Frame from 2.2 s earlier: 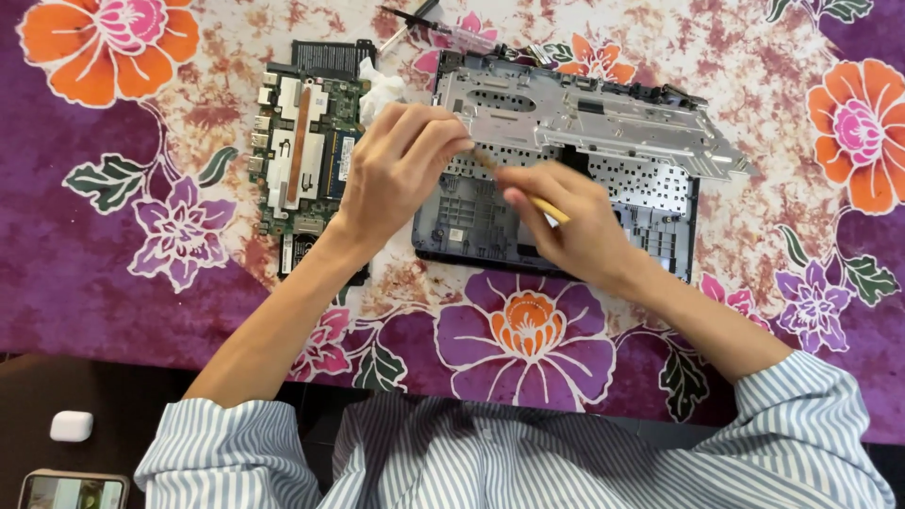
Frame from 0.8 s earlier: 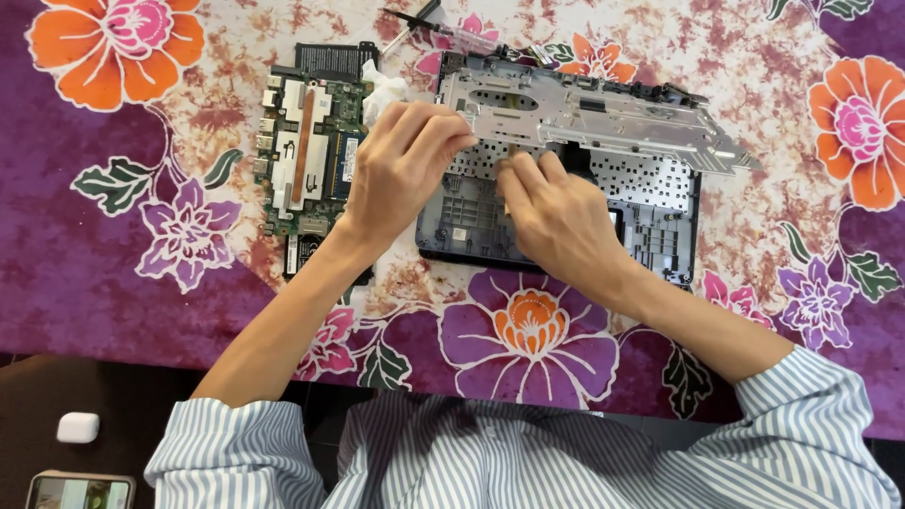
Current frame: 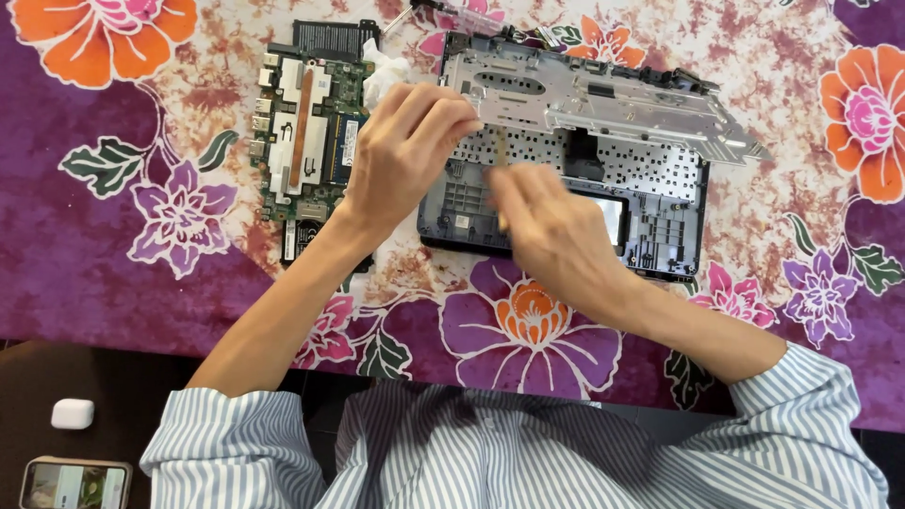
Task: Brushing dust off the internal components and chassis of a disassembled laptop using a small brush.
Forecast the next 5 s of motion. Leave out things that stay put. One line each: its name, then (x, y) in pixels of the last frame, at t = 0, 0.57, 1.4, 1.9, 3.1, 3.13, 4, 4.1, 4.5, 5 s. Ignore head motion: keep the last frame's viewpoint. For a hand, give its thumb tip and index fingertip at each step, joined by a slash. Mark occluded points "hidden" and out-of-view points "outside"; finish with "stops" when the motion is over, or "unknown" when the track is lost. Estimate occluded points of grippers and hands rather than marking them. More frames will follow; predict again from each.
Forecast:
small yellow-handled brush: (502, 181) (540, 167) (569, 218) (574, 216) (531, 286) (523, 289) (519, 288) (518, 290) (534, 276) (529, 172)
right hand: (504, 198)/(495, 181) (556, 183)/(533, 171) (597, 206)/(565, 210) (606, 212)/(569, 210) (541, 316)/(523, 297) (531, 316)/(517, 298) (547, 316)/(515, 295) (522, 314)/(511, 298) (551, 290)/(526, 282) (534, 195)/(521, 180)

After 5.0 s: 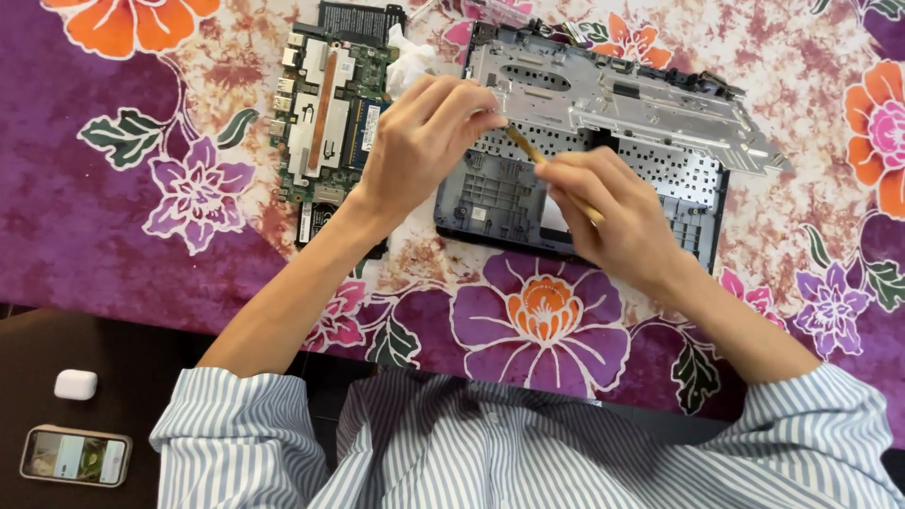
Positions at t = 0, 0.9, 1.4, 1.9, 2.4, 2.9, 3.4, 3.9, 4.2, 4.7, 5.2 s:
small yellow-handled brush: (549, 167) (567, 173) (567, 179) (521, 197) (575, 193) (584, 182) (562, 182) (556, 191) (587, 183) (629, 197) (637, 202)
right hand: (551, 190)/(540, 174) (570, 188)/(551, 173) (565, 200)/(553, 180) (537, 235)/(515, 205) (571, 224)/(565, 197) (579, 218)/(571, 192) (568, 211)/(549, 179) (572, 234)/(550, 201) (587, 220)/(572, 188) (655, 238)/(619, 198) (660, 247)/(630, 206)

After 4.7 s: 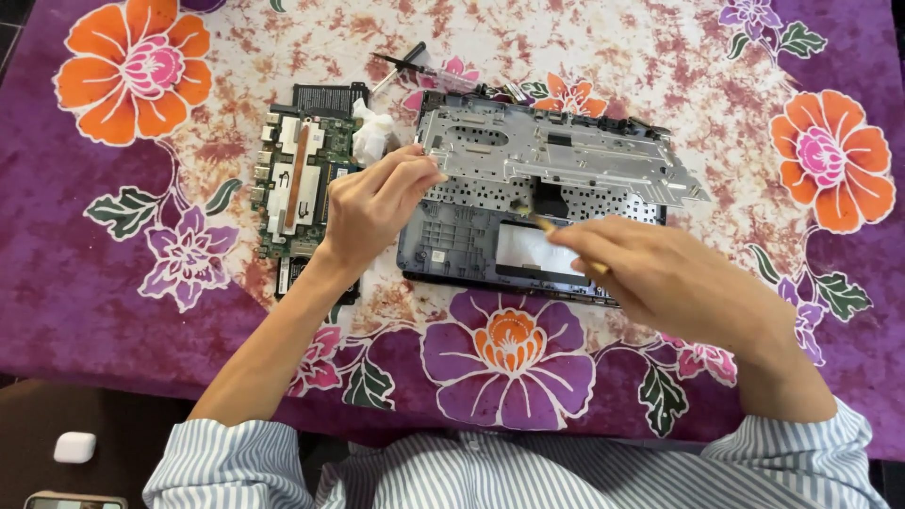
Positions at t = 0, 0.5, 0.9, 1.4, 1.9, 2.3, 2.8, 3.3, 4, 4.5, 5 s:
small yellow-handled brush: (561, 238) (568, 242) (538, 234) (492, 194) (470, 207) (472, 234) (497, 244) (529, 231) (603, 239) (632, 234) (629, 235)
right hand: (588, 273)/(554, 239) (592, 281)/(563, 246) (558, 274)/(531, 242) (494, 225)/(489, 203) (474, 238)/(468, 222) (485, 270)/(467, 242) (515, 283)/(494, 250) (530, 264)/(523, 230) (619, 254)/(600, 237) (630, 247)/(619, 226) (622, 240)/(622, 219)

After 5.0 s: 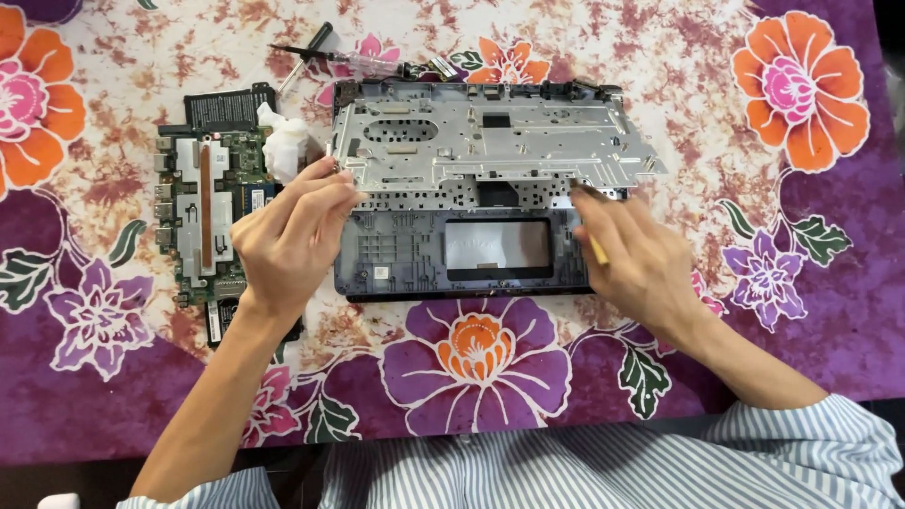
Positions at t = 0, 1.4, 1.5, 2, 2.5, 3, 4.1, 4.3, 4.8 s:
small yellow-handled brush: (588, 222) (653, 231) (658, 231) (623, 226) (622, 229) (624, 228) (627, 225) (600, 233) (571, 215)
left hand: (361, 190)/(354, 196) (357, 191)/(350, 195) (358, 191)/(350, 195) (356, 192)/(350, 194) (357, 192)/(348, 198) (357, 190)/(348, 195) (356, 190)/(348, 196) (355, 190)/(346, 195) (354, 179)/(342, 181)
right hand: (581, 229)/(578, 205) (670, 232)/(655, 240) (672, 232)/(656, 235) (641, 242)/(620, 231) (640, 248)/(621, 237) (642, 242)/(626, 239) (621, 225)/(610, 213) (599, 249)/(588, 229) (560, 224)/(560, 205)

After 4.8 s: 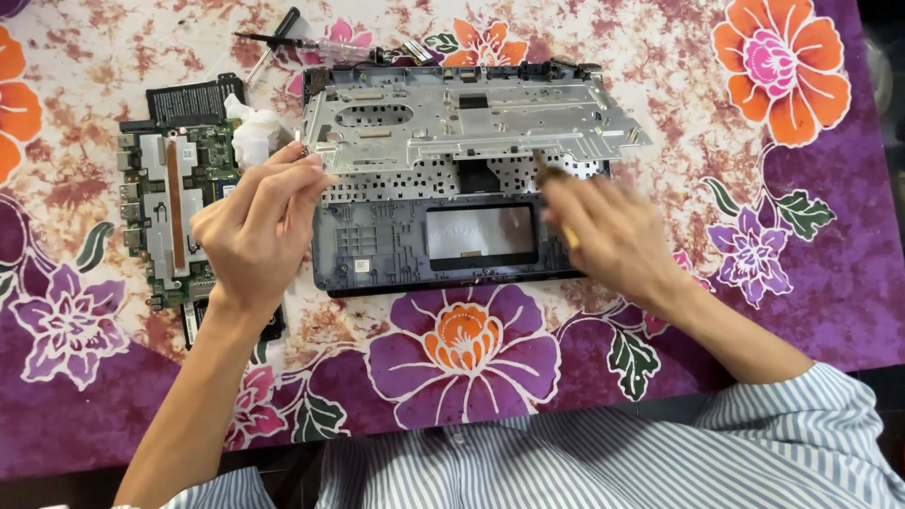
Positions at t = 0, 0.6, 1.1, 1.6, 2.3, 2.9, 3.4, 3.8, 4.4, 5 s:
small yellow-handled brush: (556, 201) (580, 207) (628, 236) (686, 187) (668, 194) (634, 197) (654, 210) (626, 229) (571, 228) (557, 216)
right hand: (544, 210)/(544, 190) (573, 219)/(567, 209) (640, 242)/(607, 229) (697, 186)/(668, 177) (659, 197)/(653, 186) (624, 193)/(620, 176) (645, 214)/(633, 198) (634, 233)/(604, 222) (589, 253)/(564, 230) (553, 228)/(542, 205)

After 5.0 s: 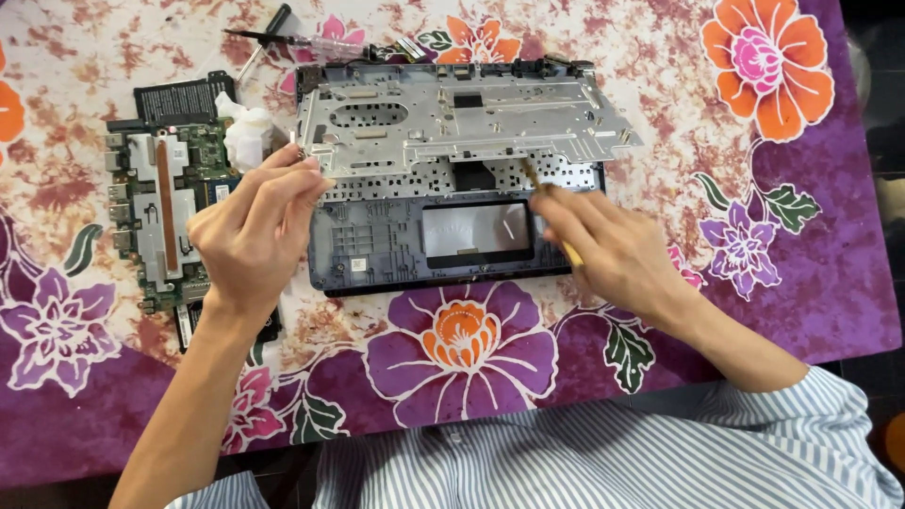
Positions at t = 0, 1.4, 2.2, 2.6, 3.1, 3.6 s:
small yellow-handled brush: (552, 213) (588, 232) (491, 232) (475, 222) (445, 219) (454, 205)
silver metal keyboard backing plate: (468, 122) (463, 122) (456, 123) stops
right hand: (549, 226)/(537, 203) (578, 255)/(573, 250) (500, 261)/(485, 252) (473, 252)/(459, 231) (460, 242)/(428, 219) (462, 216)/(441, 197)

